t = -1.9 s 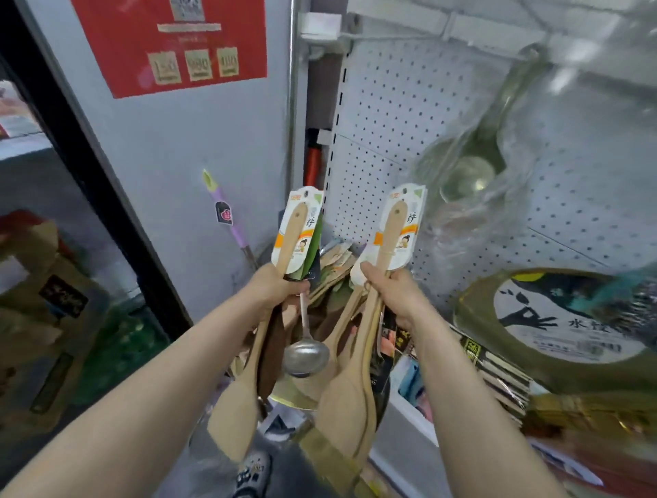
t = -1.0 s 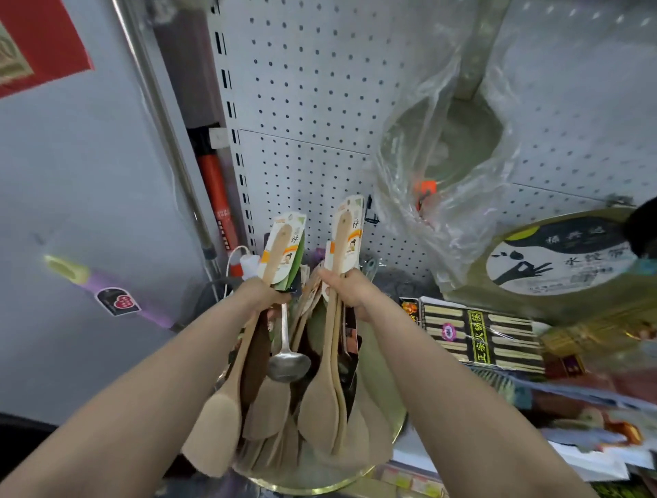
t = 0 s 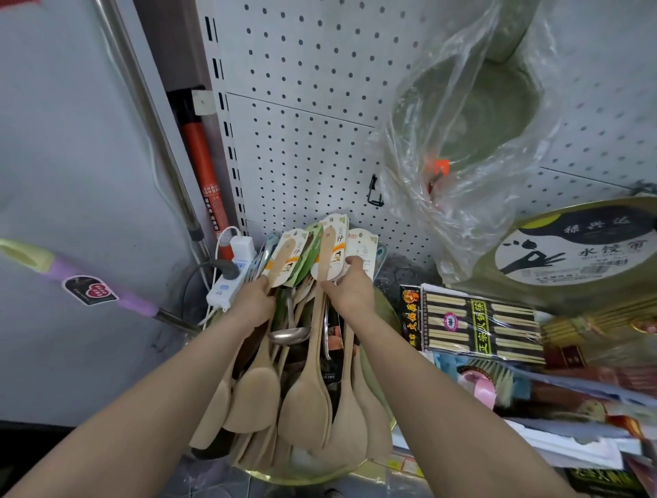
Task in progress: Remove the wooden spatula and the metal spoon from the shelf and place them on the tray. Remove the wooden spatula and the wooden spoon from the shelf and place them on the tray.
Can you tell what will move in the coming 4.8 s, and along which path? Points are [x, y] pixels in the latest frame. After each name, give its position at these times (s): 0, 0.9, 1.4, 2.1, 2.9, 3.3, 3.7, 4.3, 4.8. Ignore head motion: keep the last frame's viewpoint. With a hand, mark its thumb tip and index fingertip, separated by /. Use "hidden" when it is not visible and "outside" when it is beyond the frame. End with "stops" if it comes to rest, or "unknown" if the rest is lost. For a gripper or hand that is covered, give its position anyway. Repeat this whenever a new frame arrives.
bunch of light wooden spatulas: [315, 337] [313, 350] [313, 350] hidden hidden hidden hidden hidden hidden
left hand: [270, 296]/[270, 287] [422, 313]/[426, 283] outside unknown
right hand: [325, 280]/[347, 259] [433, 320]/[444, 303] outside unknown

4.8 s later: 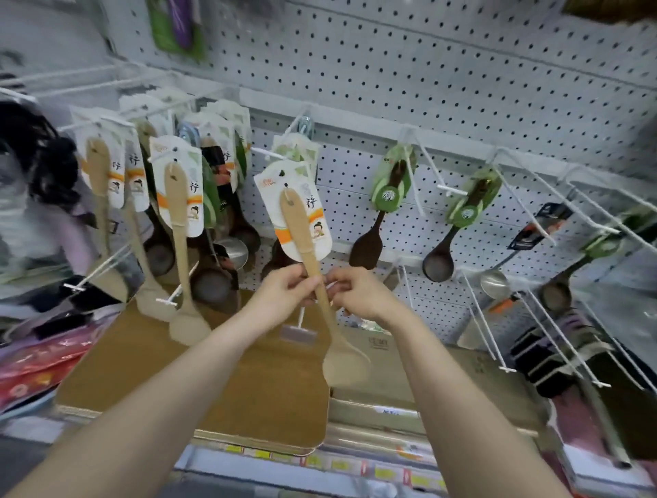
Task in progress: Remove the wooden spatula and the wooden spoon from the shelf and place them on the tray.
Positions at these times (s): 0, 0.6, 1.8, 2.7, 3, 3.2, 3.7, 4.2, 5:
bunch of wooden spatulas with a dark wooden spoon: [313, 267] [255, 258] [263, 251] [251, 254] [256, 251] [253, 255] [238, 266] [217, 286] [117, 348]
bunch with a wooden spatula and brown wooden spoon: hidden [298, 219] [300, 211] [295, 224] [300, 225] [299, 225] [284, 239] [274, 255] [223, 312]
left hand: [316, 277]/[322, 279] [262, 279]/[255, 273] [290, 254]/[280, 245] [283, 253]/[258, 236] [287, 254]/[274, 240] [288, 257]/[279, 239] [278, 260]/[255, 243] [253, 282]/[245, 265] [155, 328]/[149, 318]
right hand: [336, 295]/[318, 288] [306, 268]/[296, 262] [288, 239]/[281, 216] [277, 252]/[271, 235] [279, 247]/[273, 234] [277, 240]/[276, 235] [261, 261]/[250, 241] [254, 280]/[246, 276] [211, 329]/[212, 327]

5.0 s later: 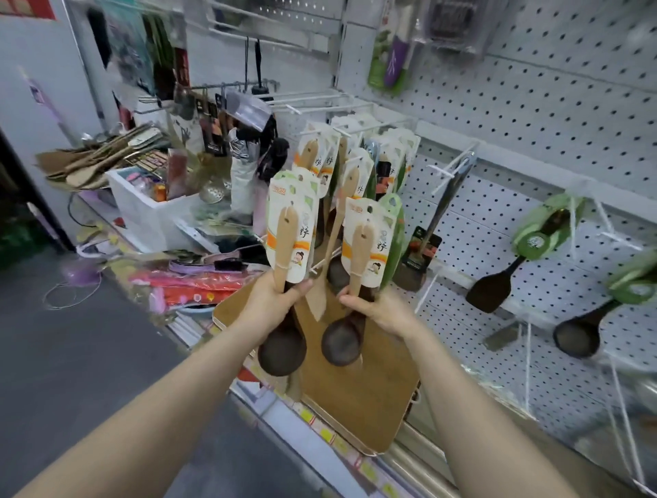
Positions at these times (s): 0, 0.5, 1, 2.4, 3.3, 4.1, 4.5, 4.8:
bunch of wooden spatulas with a dark wooden spoon: [282, 282] [157, 308] [36, 283] outside [14, 106] [87, 125] [95, 138] [94, 138]
bunch with a wooden spatula and brown wooden spoon: [357, 285] [237, 289] [113, 257] outside [61, 111] [115, 136] [119, 144] [115, 141]
left hand: [310, 279]/[308, 271] [198, 286]/[196, 289] [68, 248]/[67, 264] outside [45, 100]/[39, 104] [111, 122]/[112, 124] [112, 135]/[115, 137] [109, 134]/[108, 139]
right hand: [341, 298]/[340, 297] [231, 277]/[234, 304] [92, 254]/[109, 273] outside [60, 104]/[66, 113] [115, 130]/[123, 136] [118, 138]/[131, 143] [122, 132]/[129, 139]

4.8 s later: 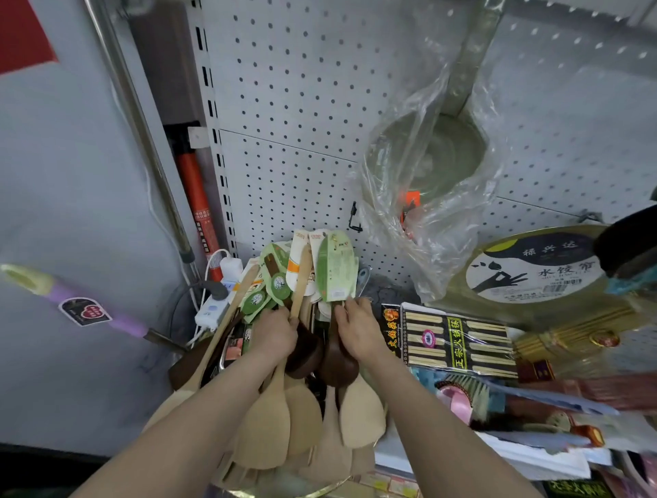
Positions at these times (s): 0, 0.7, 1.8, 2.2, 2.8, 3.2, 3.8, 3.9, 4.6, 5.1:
bunch of wooden spatulas with a dark wooden spoon: [287, 349] [285, 368] [285, 368] hidden hidden hidden hidden hidden hidden hidden
bunch with a wooden spatula and brown wooden spoon: [342, 339] [332, 366] [332, 366] hidden hidden hidden hidden hidden hidden hidden
left hand: [293, 316]/[288, 325] [290, 329]/[288, 311] outside outside unknown
right hand: [336, 308]/[338, 310] [333, 326]/[339, 308] outside outside unknown

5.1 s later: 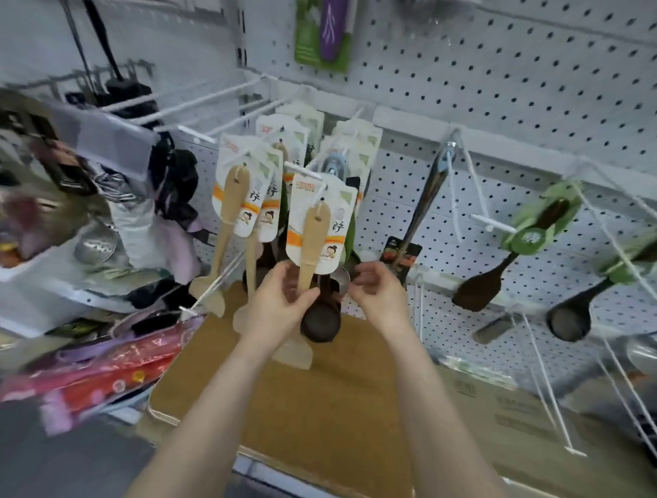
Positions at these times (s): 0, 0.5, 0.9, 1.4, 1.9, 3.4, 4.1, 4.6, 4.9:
bunch with wooden spatula, dark spoon and metal turner: [310, 272] [311, 270] [304, 276] [308, 286] [310, 288] [306, 323] [292, 375] [231, 429] [224, 418]
bunch with wooden spatula, dark spoon and metal ladle: hidden [350, 214] [344, 217] [342, 226] [341, 231] [340, 264] [337, 302] [336, 337] [331, 341]
left hand: [317, 291]/[304, 270] [338, 273]/[311, 255] [327, 274]/[312, 264] [337, 285]/[322, 276] [345, 284]/[327, 275] [340, 326]/[325, 300] [315, 365]/[314, 344] [258, 410]/[265, 413] [253, 402]/[261, 404]
right hand: [349, 284]/[355, 269] [347, 253]/[359, 223] [336, 252]/[341, 229] [321, 258]/[326, 257] [323, 258]/[325, 260] [311, 312]/[305, 290] [304, 339]/[305, 330] [295, 356]/[316, 362] [296, 377]/[311, 374]

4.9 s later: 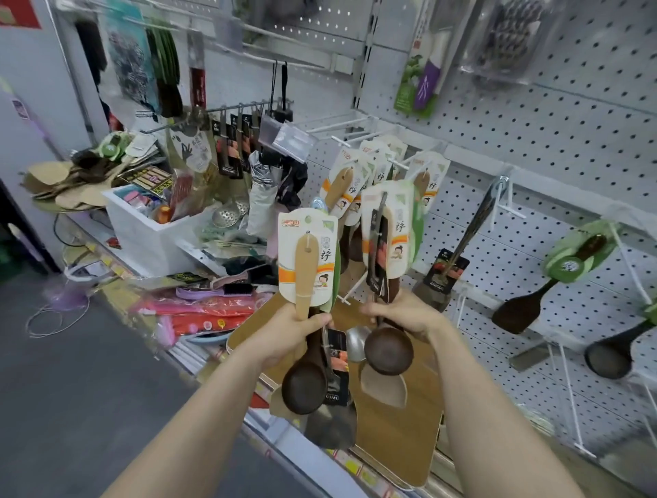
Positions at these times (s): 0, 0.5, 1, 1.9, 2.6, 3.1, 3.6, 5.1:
bunch with wooden spatula, dark spoon and metal turner: [306, 323] [286, 321] [207, 338] [18, 286] outside outside outside [84, 146]
bunch with wooden spatula, dark spoon and metal ladle: [387, 293] [357, 304] [292, 316] [122, 248] [28, 196] outside outside [114, 140]
left hand: [328, 316]/[331, 322] [307, 311]/[311, 319] [231, 320]/[237, 324] [41, 265]/[42, 268] outside outside outside [94, 132]/[96, 140]
right hand: [357, 312]/[368, 314] [334, 321]/[334, 310] [264, 324]/[282, 329] [100, 259]/[107, 258] outside/[21, 206] outside outside [106, 137]/[118, 136]

